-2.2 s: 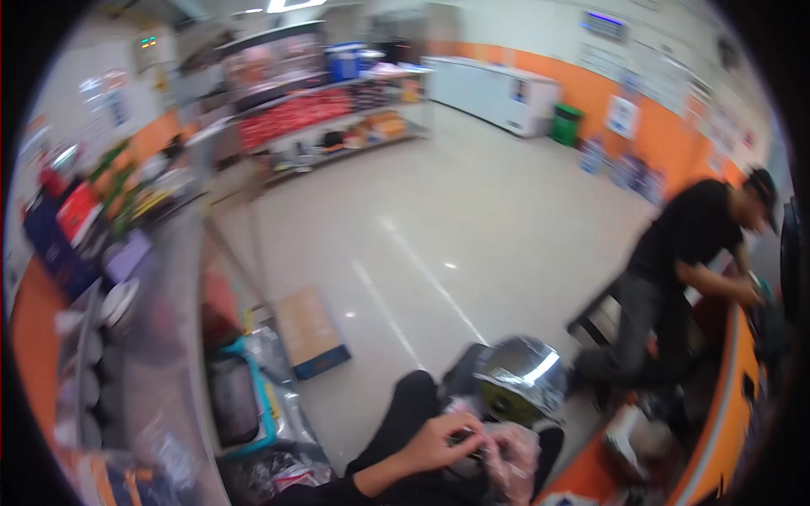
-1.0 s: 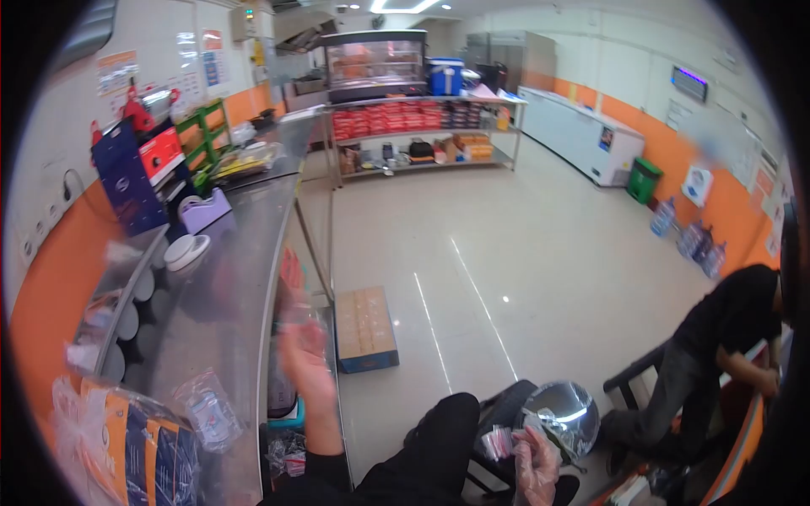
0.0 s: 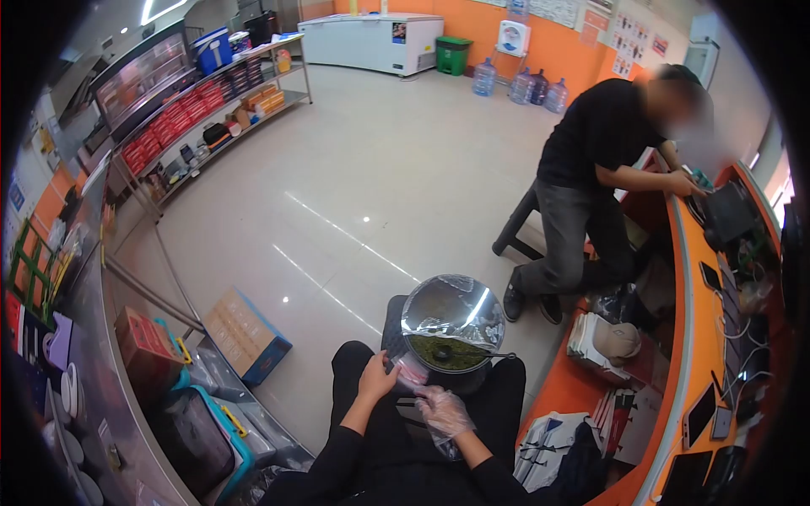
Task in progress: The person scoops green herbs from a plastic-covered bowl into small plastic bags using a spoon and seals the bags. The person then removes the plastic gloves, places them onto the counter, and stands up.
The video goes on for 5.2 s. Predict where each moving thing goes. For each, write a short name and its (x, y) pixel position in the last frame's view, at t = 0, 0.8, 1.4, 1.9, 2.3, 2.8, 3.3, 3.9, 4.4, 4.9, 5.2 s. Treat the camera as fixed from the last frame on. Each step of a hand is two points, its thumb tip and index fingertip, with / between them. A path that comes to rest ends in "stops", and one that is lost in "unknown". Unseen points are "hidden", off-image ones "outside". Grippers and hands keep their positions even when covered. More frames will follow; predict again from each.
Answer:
small clear zip bag: hidden (406, 365) (384, 365) (405, 387) (426, 417) (426, 423) (430, 421) (415, 437) (417, 448) (432, 433) (426, 428)
left hand: (398, 365)/(388, 355) (401, 353)/(400, 350) (377, 357)/(376, 359) (404, 386)/(402, 389) (422, 409)/(416, 409) (425, 420)/(422, 413) (423, 425)/(424, 417) (416, 450)/(411, 447) (409, 452)/(401, 449) (439, 454)/(441, 425) (431, 435)/(427, 409)
right hand: (421, 403)/(419, 392) (403, 395)/(396, 373) (407, 392)/(402, 374) (407, 399)/(415, 388) (429, 418)/(427, 412) (432, 426)/(426, 424) (432, 425)/(429, 418) (425, 443)/(425, 438) (426, 448)/(434, 450) (434, 437)/(440, 437) (436, 431)/(443, 425)

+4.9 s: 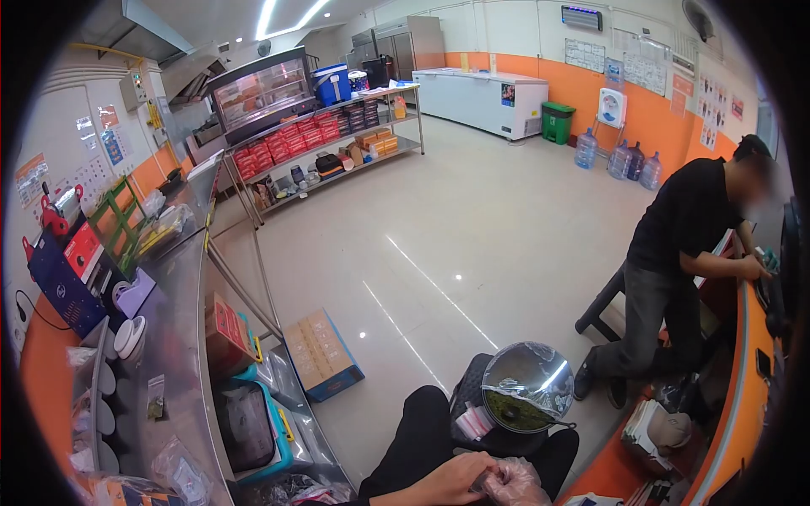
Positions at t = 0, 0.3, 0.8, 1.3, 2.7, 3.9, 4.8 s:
small clear zip bag: (487, 474) (483, 469) (479, 465) (460, 451) (475, 426) (509, 410) (515, 406)
left hand: (485, 495)/(497, 469) (484, 477)/(489, 453) (480, 471)/(490, 452) (477, 454)/(472, 448) (487, 436)/(476, 416) (509, 419)/(529, 392) (520, 421)/(531, 386)
right hand: (489, 477)/(494, 478) (492, 472)/(500, 468) (463, 485)/(468, 467) (568, 416)/(562, 422) (573, 433)/(556, 434) (592, 421)/(576, 425) (566, 421)/(553, 420)

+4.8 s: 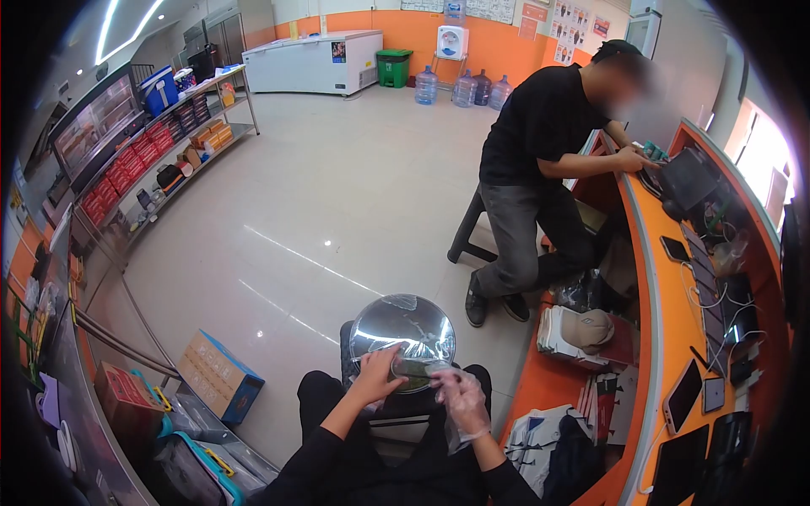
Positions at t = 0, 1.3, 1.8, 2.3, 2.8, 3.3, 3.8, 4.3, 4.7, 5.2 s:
small clear zip bag: (392, 369) (383, 367) (382, 369) (382, 373) (384, 376) (384, 376) (381, 376) (386, 364) (364, 372) (381, 384)
black long-handled spoon: (427, 373) (405, 384) (403, 378) (405, 375) (412, 372) (405, 378) (401, 381) (442, 366) (429, 379) (437, 377)
left hand: (406, 382)/(400, 344) (398, 377)/(388, 354) (396, 380)/(385, 358) (395, 379)/(383, 360) (395, 384)/(382, 368) (401, 380)/(386, 363) (397, 381)/(384, 367) (400, 375)/(384, 362) (384, 376)/(366, 362) (397, 392)/(386, 375)
right hand: (447, 374)/(434, 376) (419, 393)/(419, 389) (422, 394)/(422, 391) (433, 382)/(429, 382) (444, 376)/(437, 379) (425, 398)/(424, 395) (425, 399)/(423, 397) (482, 361)/(468, 366) (446, 380)/(443, 378) (417, 386)/(428, 364)

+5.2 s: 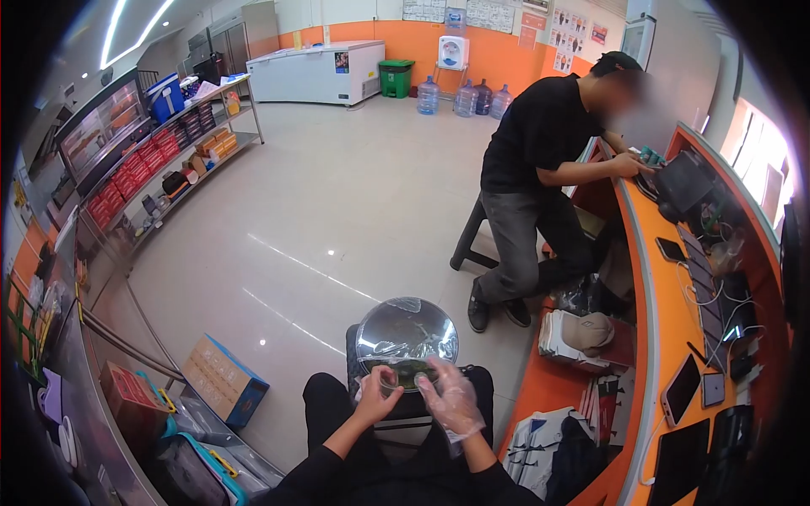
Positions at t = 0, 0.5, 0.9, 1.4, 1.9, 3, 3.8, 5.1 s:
small clear zip bag: (386, 382) (395, 381) (402, 386) (389, 402) (386, 416) (373, 426) (331, 409) (108, 483)
left hand: (401, 390)/(391, 373) (411, 383)/(399, 367) (404, 396)/(394, 370) (370, 394)/(371, 394) (370, 409)/(371, 406) (357, 419)/(353, 421) (292, 402)/(304, 404) (113, 446)/(113, 487)
right hand: (422, 381)/(432, 361) (414, 381)/(413, 366) (411, 387)/(411, 385) (405, 395)/(407, 395) (396, 411)/(399, 409) (387, 422)/(382, 420) (353, 427)/(354, 422) (376, 431)/(376, 427)

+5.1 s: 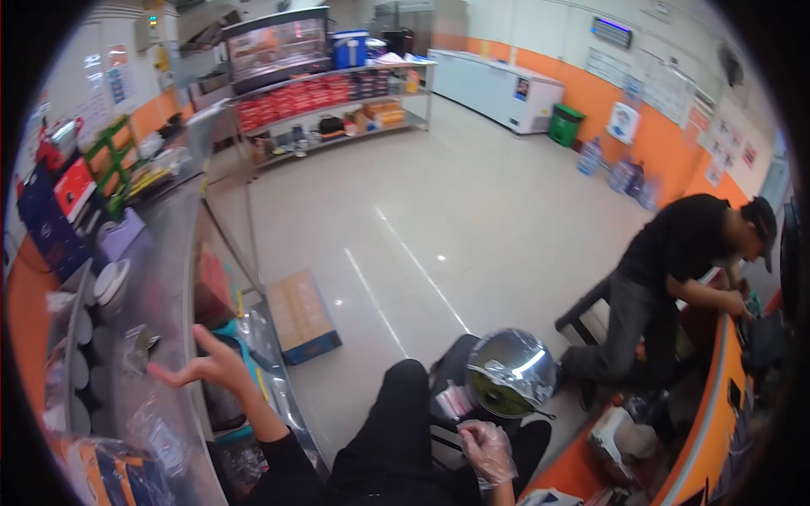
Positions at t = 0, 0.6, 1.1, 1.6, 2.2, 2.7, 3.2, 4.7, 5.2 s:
small clear zip bag: hidden hidden hidden (456, 387) (452, 412) (458, 428) (461, 432) (452, 418) (457, 411)
black long-handled spoon: (529, 407) (529, 407) (529, 407) (529, 407) (529, 407) (529, 407) (529, 407) (507, 398) (518, 394)
left hand: (192, 324)/(157, 359) (453, 388)/(455, 386) (455, 391)/(453, 389) (452, 378)/(453, 374) (441, 404)/(436, 403) (455, 426)/(454, 422) (459, 424)/(452, 424) (464, 428)/(456, 407) (469, 426)/(468, 399)
right hand: (464, 433)/(465, 430) (445, 429)/(445, 414) (440, 419)/(440, 398) (453, 413)/(451, 393) (448, 416)/(456, 409) (465, 423)/(460, 422) (467, 432)/(471, 438) (500, 409)/(500, 403) (521, 403)/(515, 404)

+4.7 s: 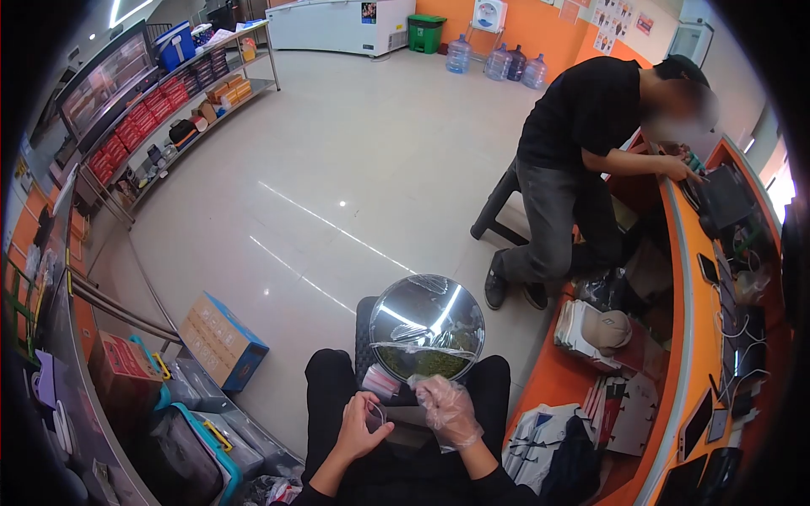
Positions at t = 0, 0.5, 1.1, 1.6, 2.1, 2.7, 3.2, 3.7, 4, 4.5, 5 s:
small clear zip bag: (375, 417) (376, 408) (379, 407) (376, 399) (389, 381) (407, 369) (412, 368) (401, 372) (405, 374) (408, 367) (411, 363)
black long-handled spoon: (427, 372) (435, 365) (450, 369) (460, 375) (466, 379) (469, 378) (468, 375) (456, 378) (456, 378) (457, 379) (456, 392)
left hand: (394, 424)/(375, 403) (397, 420)/(383, 389) (391, 420)/(378, 383) (393, 411)/(377, 378) (399, 389)/(394, 350) (413, 381)/(420, 344) (418, 381)/(423, 343) (417, 379)/(427, 340) (423, 382)/(436, 342) (407, 386)/(408, 348) (421, 376)/(418, 351)
right hand: (421, 393)/(418, 386) (441, 382)/(435, 383) (487, 374)/(471, 375) (500, 379)/(487, 379) (508, 380)/(496, 380) (507, 372)/(494, 375) (500, 367)/(488, 369) (490, 370)/(474, 371) (490, 371)/(475, 371) (496, 373)/(480, 374) (484, 387)/(470, 385)

